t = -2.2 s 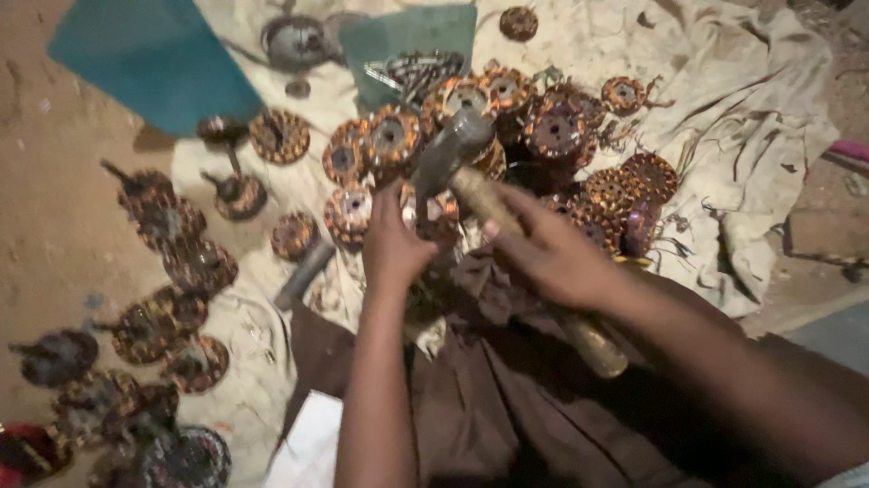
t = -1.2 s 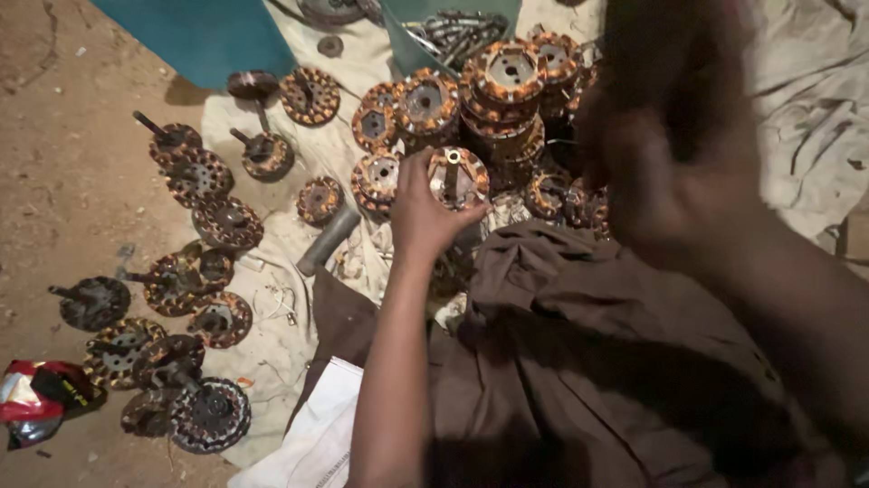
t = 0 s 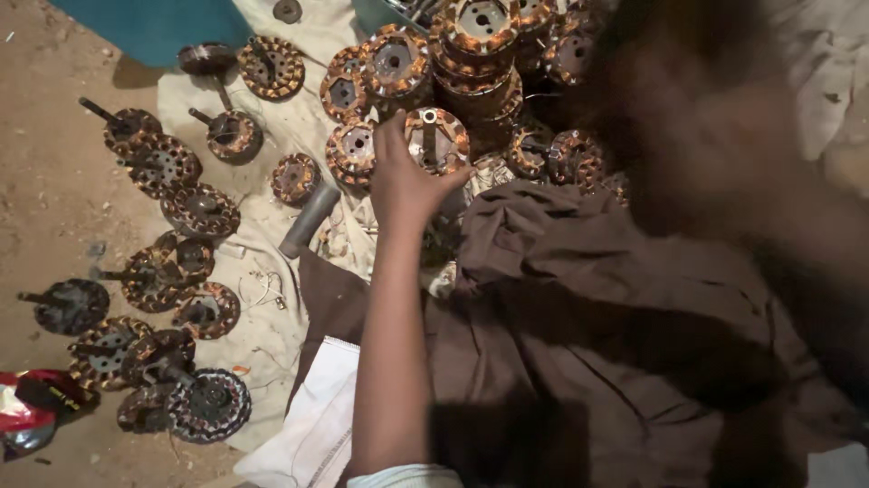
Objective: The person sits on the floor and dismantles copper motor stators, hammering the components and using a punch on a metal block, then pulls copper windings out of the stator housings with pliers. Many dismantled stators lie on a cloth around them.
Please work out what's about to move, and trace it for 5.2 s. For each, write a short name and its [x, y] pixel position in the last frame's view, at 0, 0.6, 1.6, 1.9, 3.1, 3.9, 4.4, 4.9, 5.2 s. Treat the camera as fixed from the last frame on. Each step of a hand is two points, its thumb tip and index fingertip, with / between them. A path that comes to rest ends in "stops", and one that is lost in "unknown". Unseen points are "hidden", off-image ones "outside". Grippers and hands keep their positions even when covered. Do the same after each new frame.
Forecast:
wooden-handled hammer: hidden hidden hidden [500, 126] [600, 29] [569, 114] [489, 126] outside [557, 84]
left hand: [467, 171]/[399, 114] [476, 171]/[404, 120] [478, 164]/[407, 112] [477, 164]/[412, 116] [480, 163]/[405, 114] [449, 150]/[411, 102] [473, 160]/[397, 101] stops
right hand: [577, 80]/outside [632, 67]/outside [772, 22]/outside [507, 166]/[487, 95] [531, 129]/[536, 3] [591, 152]/[571, 112] [500, 164]/[501, 98] [592, 70]/[608, 5] [584, 138]/[584, 60]

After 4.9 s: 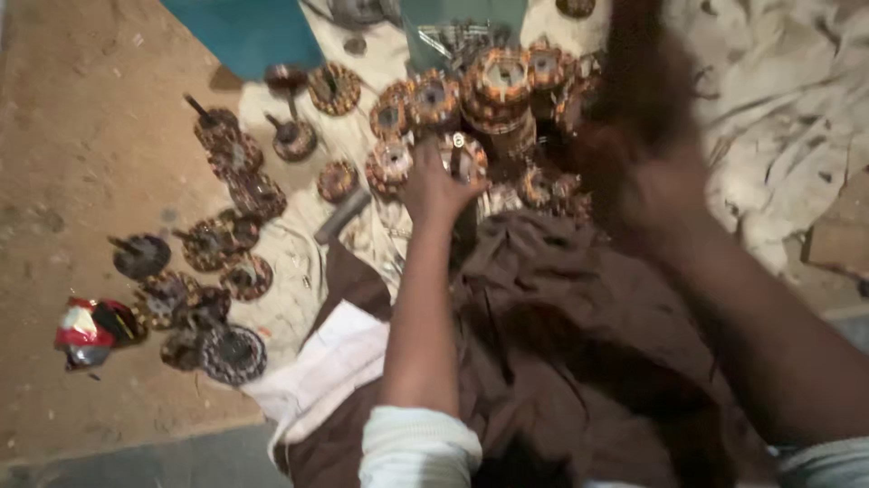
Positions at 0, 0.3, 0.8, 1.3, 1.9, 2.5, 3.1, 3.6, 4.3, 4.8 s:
wooden-handled hammer: [635, 81] [551, 134] [513, 157] [543, 110] hidden hidden hidden [568, 287] hidden hidden
copper-wound stator with shaft and bearing: [459, 160] [460, 156] [465, 158] [466, 158] [470, 159] [469, 157] [467, 158] [467, 159] [322, 258] [398, 276]
left hand: [487, 188]/[428, 140] [486, 184]/[429, 132] [480, 168]/[434, 119] [493, 189]/[437, 131] [496, 190]/[439, 134] [494, 188]/[437, 134] [492, 189]/[435, 134] [492, 184]/[436, 135] [284, 278]/[312, 237] [348, 287]/[380, 253]
right hand: [570, 123]/[592, 78] [566, 174]/[577, 115] [518, 180]/[522, 118] [532, 158]/[559, 60] [578, 146]/[622, 30] [616, 136]/[695, 0] [649, 118]/outside [562, 298]/[580, 262] [620, 295]/[640, 296] [656, 316]/[666, 274]

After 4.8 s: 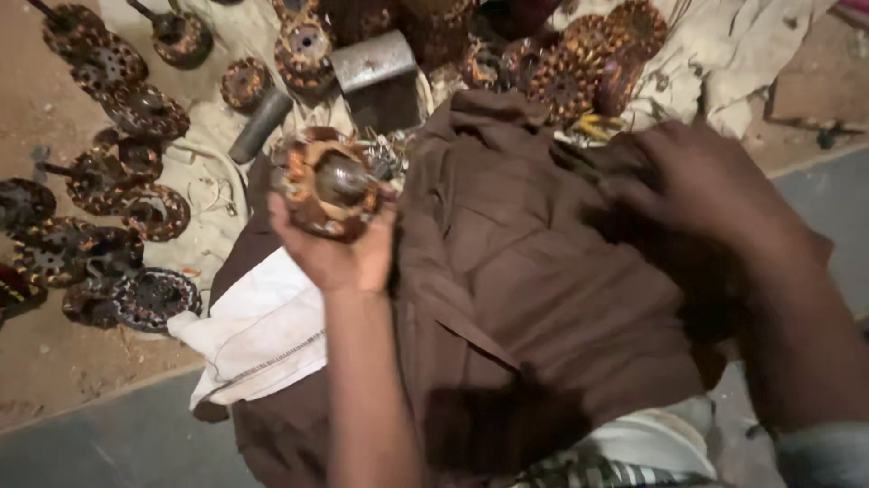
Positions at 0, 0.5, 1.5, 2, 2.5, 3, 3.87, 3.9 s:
copper-wound stator with shaft and bearing: [333, 183] [368, 202] [352, 210] [392, 188] [451, 190] [515, 224] stops
metal bearing puller with T-handle: hidden [503, 110] [503, 110] [503, 110] [519, 78] [658, 188] [564, 164] [565, 163]
left hand: [271, 200]/[307, 160] [306, 226]/[346, 174] [289, 234]/[334, 178] [331, 200]/[373, 163] [463, 212]/[437, 179] [496, 197]/[513, 216] [479, 178]/[493, 181] [477, 176]/[493, 174]
right hand: [622, 191]/[631, 145] [475, 188]/[476, 181] [550, 175]/[571, 156] [487, 130]/[530, 100] [533, 64]/[512, 82] [579, 230]/[619, 167] [538, 228]/[562, 143] [537, 223]/[563, 135]

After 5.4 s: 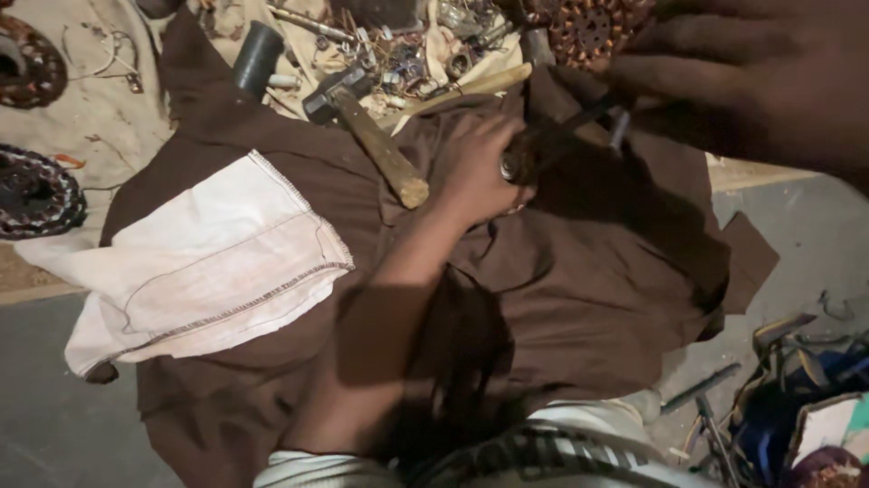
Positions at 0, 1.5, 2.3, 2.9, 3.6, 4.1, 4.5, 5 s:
copper-wound stator with shaft and bearing: [508, 171] [511, 166] [494, 167] [488, 165] [494, 165] stops
metal bearing puller with T-handle: [573, 125] [575, 121] [530, 111] [525, 119] [529, 116] [544, 115] [546, 106] [543, 115]
left hand: [525, 191]/[518, 124] [534, 197]/[527, 134] [512, 192]/[503, 136] [508, 188]/[496, 125] [513, 189]/[502, 125] [515, 187]/[500, 120] [516, 186]/[501, 122] [519, 188]/[509, 126]
right hand: [662, 119]/[618, 62] [681, 65]/[628, 46] [571, 115]/[573, 41] [606, 73]/outside [639, 58]/[555, 10] [636, 64]/[564, 28] [651, 53]/[572, 18] [671, 46]/[567, 20]

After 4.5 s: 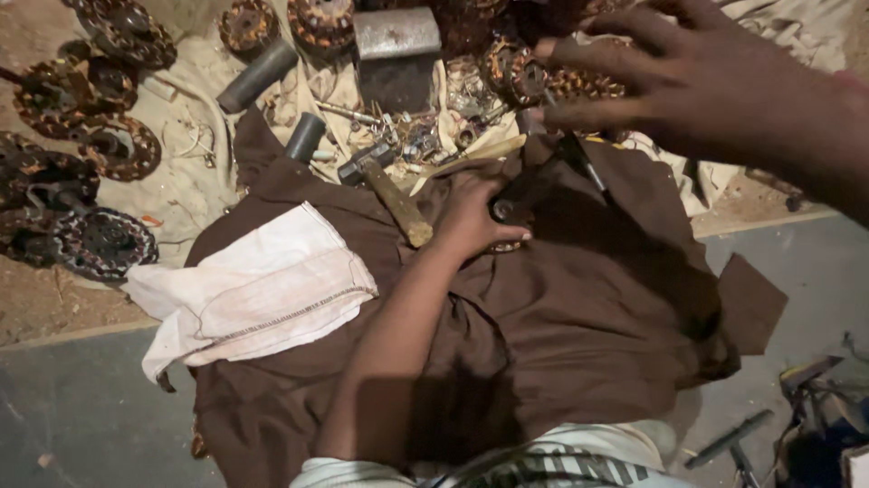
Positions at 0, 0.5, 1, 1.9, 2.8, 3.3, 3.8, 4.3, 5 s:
copper-wound stator with shaft and bearing: [504, 217] [505, 217] [501, 216] [480, 219] [479, 218] [481, 220] [478, 218] [473, 219] [446, 226]
metal bearing puller with T-handle: [540, 165] [538, 173] [538, 169] [500, 162] [501, 174] [494, 182] [497, 175] [483, 178] [434, 184]
left hand: [523, 238]/[506, 184] [526, 240]/[513, 187] [523, 240]/[509, 177] [499, 240]/[493, 173] [493, 236]/[484, 174] [497, 238]/[483, 173] [498, 236]/[486, 178] [486, 234]/[464, 179] [456, 234]/[442, 202]
right hand: [616, 118]/[546, 95] [632, 112]/[545, 97] [601, 142]/[580, 113] [534, 172]/[531, 138] [506, 178]/[496, 154] [492, 177]/[507, 148] [492, 177]/[507, 141] [497, 174]/[488, 150] [441, 173]/[446, 150]

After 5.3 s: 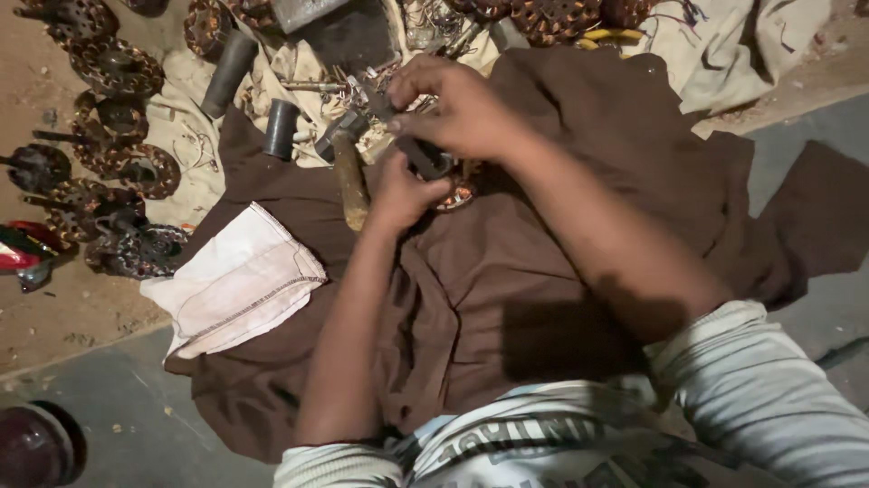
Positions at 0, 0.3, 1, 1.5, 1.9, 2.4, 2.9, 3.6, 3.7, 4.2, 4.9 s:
copper-wound stator with shaft and bearing: [443, 178] [445, 175] [443, 175] [466, 172] [510, 157] [509, 158] [506, 160] [512, 154] stops
metal bearing puller with T-handle: [407, 136] [410, 135] [424, 135] [456, 128] [538, 105] [553, 124] [553, 108] [532, 120] [530, 119] [546, 109] [545, 100]
left hand: [449, 181]/[431, 157] [450, 179]/[434, 148] [464, 180]/[440, 139] [495, 173]/[465, 126] [549, 177]/[510, 114] [551, 181]/[511, 123] [546, 169]/[508, 116] [550, 164]/[515, 111] stops
right hand: [395, 129]/[399, 108] [398, 126]/[399, 105] [403, 133]/[392, 93] [462, 127]/[426, 82] [539, 87]/[544, 51] [594, 82]/[595, 81] [599, 89]/[556, 35] [575, 75]/[495, 39] [567, 112]/[488, 68] [599, 93]/[561, 81] [592, 58]/[605, 35]

